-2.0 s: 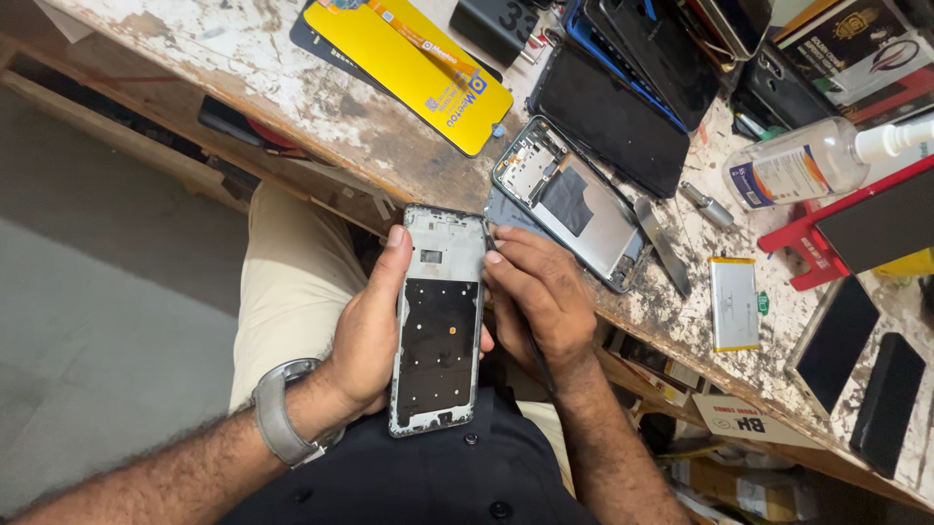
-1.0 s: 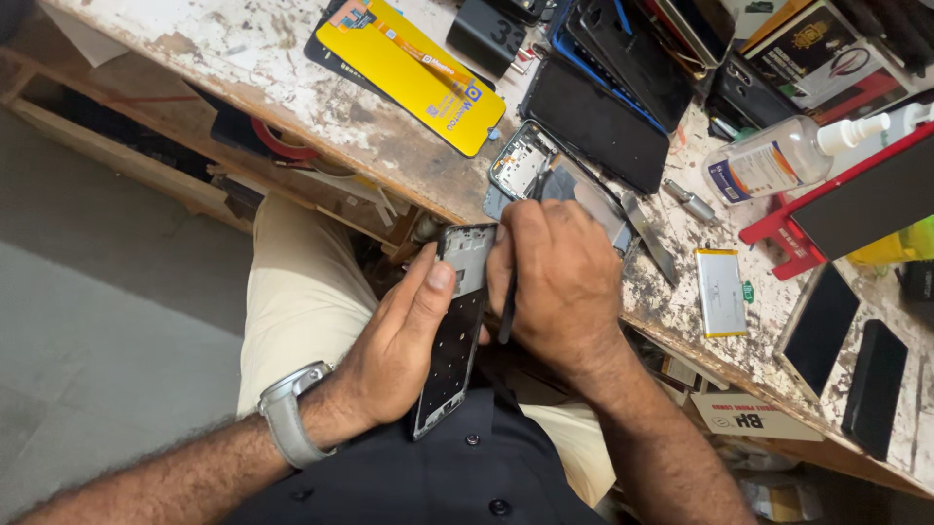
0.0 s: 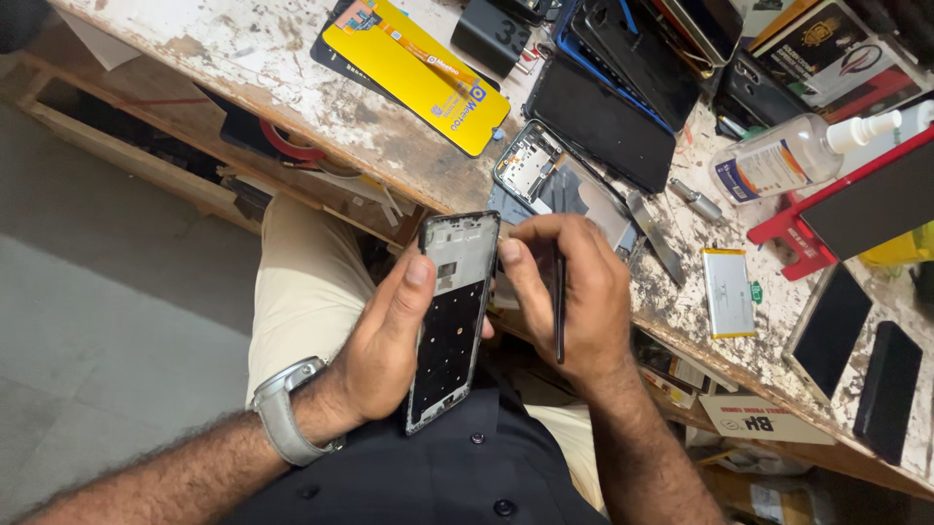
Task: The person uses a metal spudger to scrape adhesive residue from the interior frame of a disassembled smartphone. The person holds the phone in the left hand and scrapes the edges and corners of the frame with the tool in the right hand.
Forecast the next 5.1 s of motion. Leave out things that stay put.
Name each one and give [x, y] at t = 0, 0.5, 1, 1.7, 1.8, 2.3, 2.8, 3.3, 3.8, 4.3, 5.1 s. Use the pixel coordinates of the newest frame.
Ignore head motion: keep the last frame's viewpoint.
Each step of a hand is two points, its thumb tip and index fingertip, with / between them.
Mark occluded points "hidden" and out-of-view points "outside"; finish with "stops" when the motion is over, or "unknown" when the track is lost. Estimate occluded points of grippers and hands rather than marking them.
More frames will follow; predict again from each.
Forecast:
silver and black smartphone frame: [451, 319] [451, 311] [455, 306] [479, 321] [478, 318] [487, 315] [488, 323] [467, 313] [440, 315] [451, 322] [454, 321]
black metal tweezer-like spudger: [559, 271] [532, 271] [551, 265] [557, 274] [556, 275] [593, 264] [546, 252] [581, 289] [568, 297] [546, 308] [546, 307]
left hand: [413, 258]/[479, 249] [418, 266]/[477, 240] [421, 265]/[476, 237] [446, 270]/[501, 243] [441, 261]/[498, 239] [454, 262]/[510, 244] [492, 281]/[502, 240] [433, 238]/[499, 255] [400, 225]/[484, 266] [405, 236]/[492, 292] [404, 240]/[491, 288]
right hand: [514, 246]/[526, 242] [512, 243]/[518, 240] [503, 242]/[513, 232] [536, 251]/[541, 251] [537, 258]/[543, 258] [551, 234]/[564, 223] [526, 257]/[545, 233] [548, 278]/[552, 272] [527, 278]/[541, 246] [512, 274]/[518, 257] [511, 266]/[519, 254]

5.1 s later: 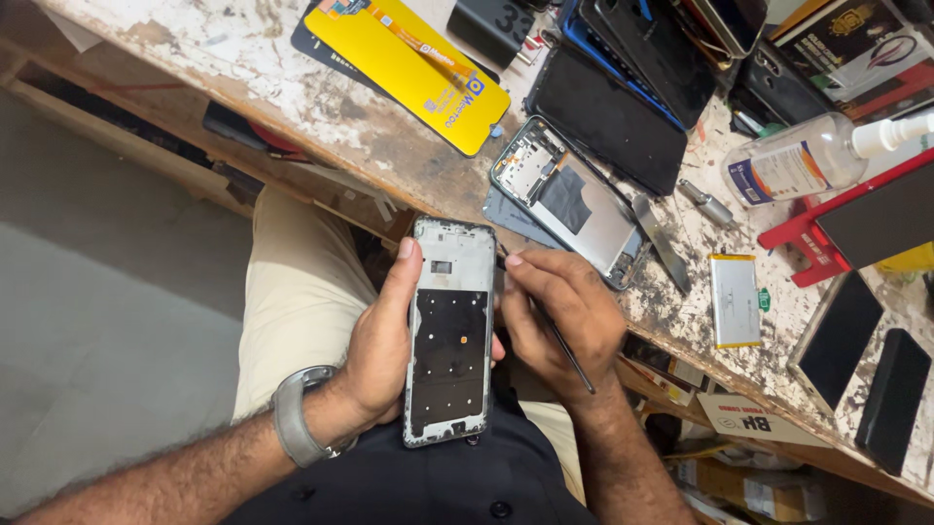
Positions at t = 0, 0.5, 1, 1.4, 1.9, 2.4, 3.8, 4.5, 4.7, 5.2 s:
black metal tweezer-like spudger: [547, 319] [549, 318] [541, 305] [546, 304] [591, 308] [617, 297] [574, 320] [591, 332] stops
left hand: [399, 245]/[490, 296] [400, 247]/[490, 294] [395, 243]/[486, 290] [393, 243]/[487, 289] [386, 232]/[490, 282] [392, 247]/[513, 281] [420, 238]/[503, 276] [425, 245]/[502, 288] stops
right hand: [512, 274]/[520, 263] [514, 272]/[519, 263] [502, 265]/[502, 250] [507, 262]/[511, 250] [539, 285]/[547, 267] [602, 281]/[589, 271] [525, 285]/[531, 282] [544, 298]/[552, 292] [535, 298]/[545, 291] [533, 290]/[543, 285]

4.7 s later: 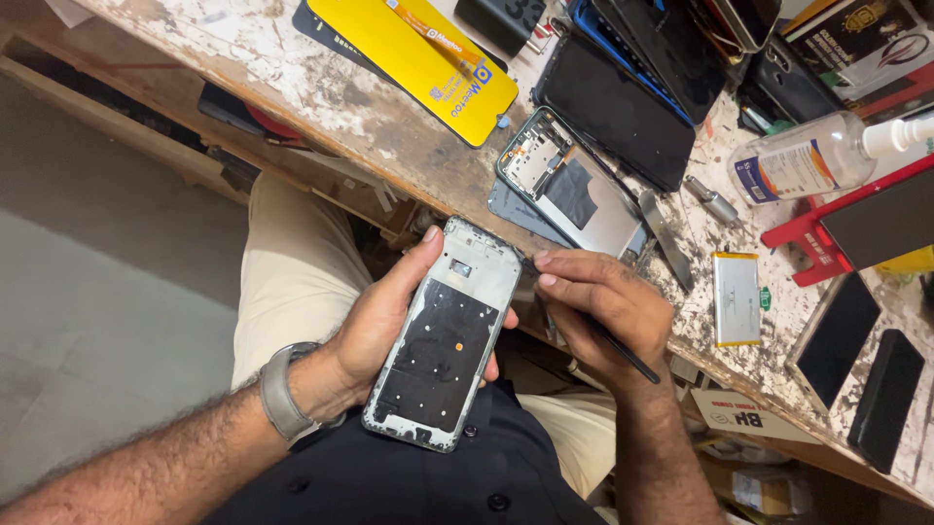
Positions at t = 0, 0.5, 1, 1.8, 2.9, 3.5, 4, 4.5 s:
black metal tweezer-like spudger: [590, 319] [593, 319] [573, 307] [595, 305] [554, 280] [615, 325] [557, 284] [570, 271]
left hand: [427, 232]/[506, 273] [433, 232]/[508, 277] [431, 231]/[505, 279] [432, 231]/[507, 275] [451, 245]/[507, 300] stops
right hand: [538, 289]/[549, 281] [537, 281]/[548, 275] [531, 283]/[541, 278] [549, 277]/[560, 273] [537, 249]/[546, 249] [599, 296]/[591, 301] [529, 261]/[536, 243] [542, 252]/[543, 239]

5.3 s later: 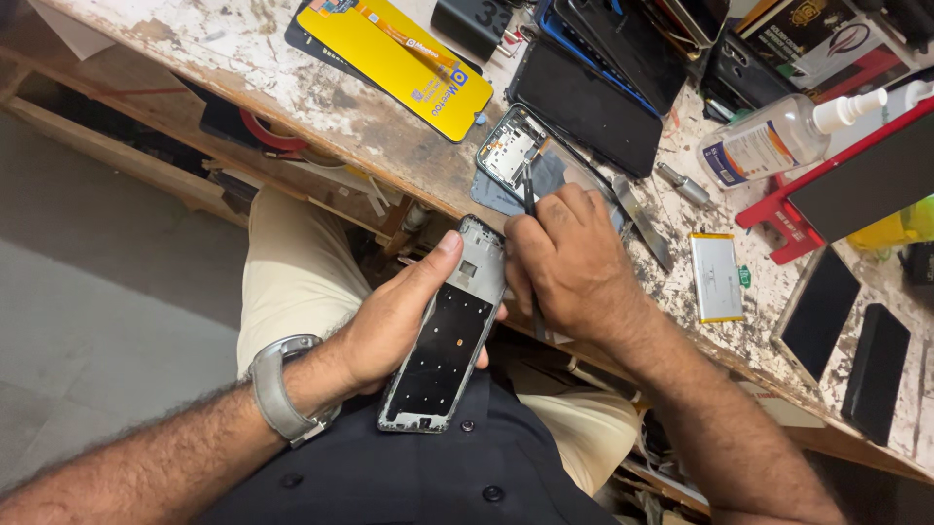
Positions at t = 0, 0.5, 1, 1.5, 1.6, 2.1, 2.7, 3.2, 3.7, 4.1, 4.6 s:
silver and black smartphone frame: [447, 328] [453, 328] [465, 323] [458, 312] stops
black metal tweezer-like spudger: [533, 252] [553, 258] [602, 274] [620, 302] [595, 286] [572, 278] [564, 271] [562, 268] [568, 261] [561, 266] [556, 261]
left hand: [444, 236]/[496, 304] [450, 237]/[504, 286] [455, 229]/[517, 280] [433, 214]/[512, 255] [432, 212]/[513, 256] [431, 216]/[515, 258] [438, 222]/[516, 269] [440, 221]/[515, 271] stops
right hand: [505, 266]/[512, 230] [528, 243]/[529, 230] [576, 257]/[582, 253] [581, 252]/[576, 231] [544, 269]/[556, 244] [524, 261]/[531, 240] [517, 253]/[526, 239] [513, 250]/[523, 239] [513, 243]/[520, 232] stops

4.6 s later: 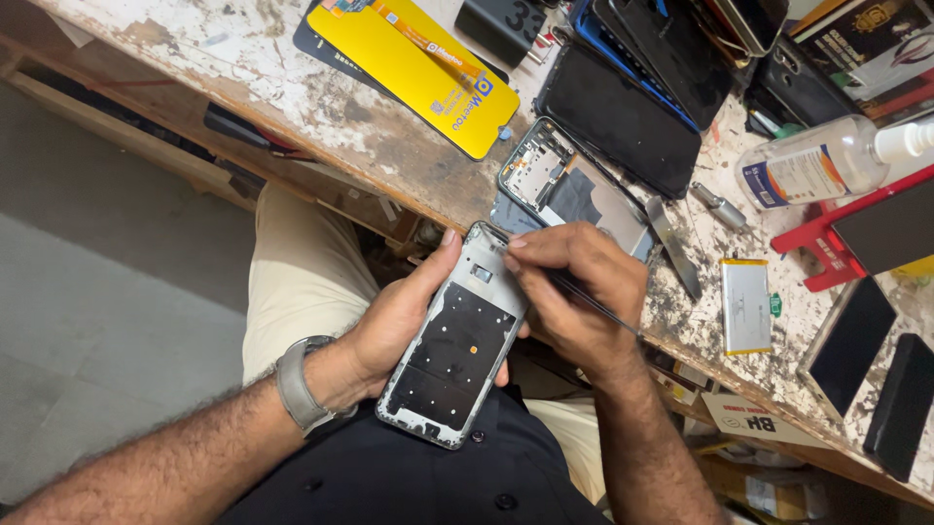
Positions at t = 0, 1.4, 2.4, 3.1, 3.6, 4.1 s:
silver and black smartphone frame: [457, 335] [455, 372] [456, 385] [464, 382] [455, 372] [437, 329]
black metal tweezer-like spudger: [563, 281] [585, 305] [580, 325] [600, 333] [715, 294] [618, 322]
left hand: [445, 233]/[517, 292] [484, 258]/[526, 358] [505, 277]/[531, 371] [517, 279]/[535, 373] [505, 263]/[541, 355] [410, 226]/[493, 248]
right hand: [514, 258]/[524, 249] [539, 286]/[536, 271] [557, 326]/[562, 316] [571, 297]/[596, 332] [693, 238]/[733, 245] [549, 285]/[582, 276]

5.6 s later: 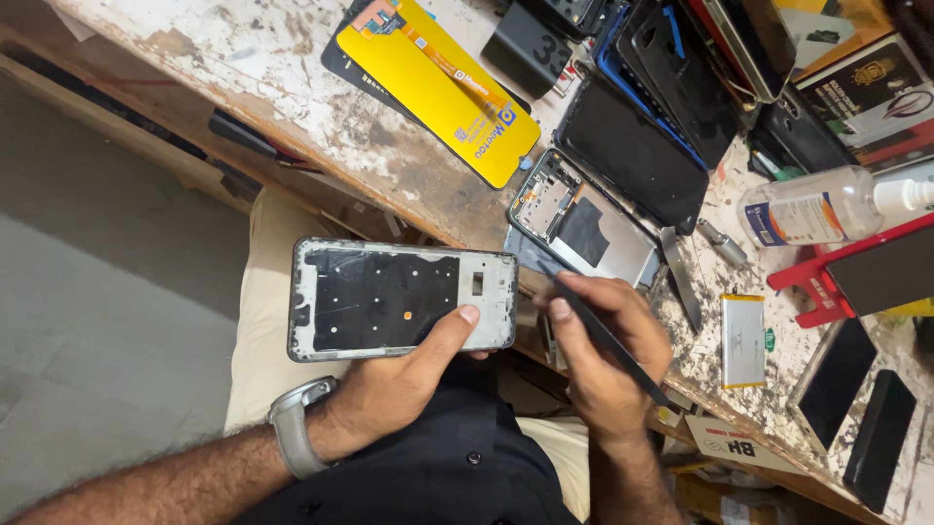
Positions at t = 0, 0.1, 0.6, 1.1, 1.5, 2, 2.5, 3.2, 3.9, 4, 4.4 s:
silver and black smartphone frame: [403, 299] [405, 296] [387, 296] [388, 296] [384, 293] [383, 293] [385, 294] [403, 343] [412, 340] [415, 340] [389, 295]
black metal tweezer-like spudger: [601, 332] [605, 324] [560, 340] [540, 345] [539, 340] [538, 334] [538, 335] [587, 332] [575, 303] [578, 296] [687, 319]
left hand: [468, 321]/[479, 328] [469, 318]/[477, 305] [454, 300]/[445, 243] [454, 300]/[445, 246] [455, 297]/[442, 242] [452, 298]/[444, 247] [453, 301]/[445, 251] [477, 355]/[486, 306] [483, 356]/[490, 293] [483, 354]/[490, 292] [455, 330]/[463, 275]
right hand: [560, 303]/[567, 278] [570, 304]/[579, 276] [526, 305]/[541, 284] [512, 309]/[519, 293] [510, 299]/[519, 287] [509, 296]/[517, 287] [513, 297]/[516, 285] [542, 304]/[547, 280] [540, 313]/[555, 285] [542, 309]/[559, 284] [670, 256]/[672, 257]

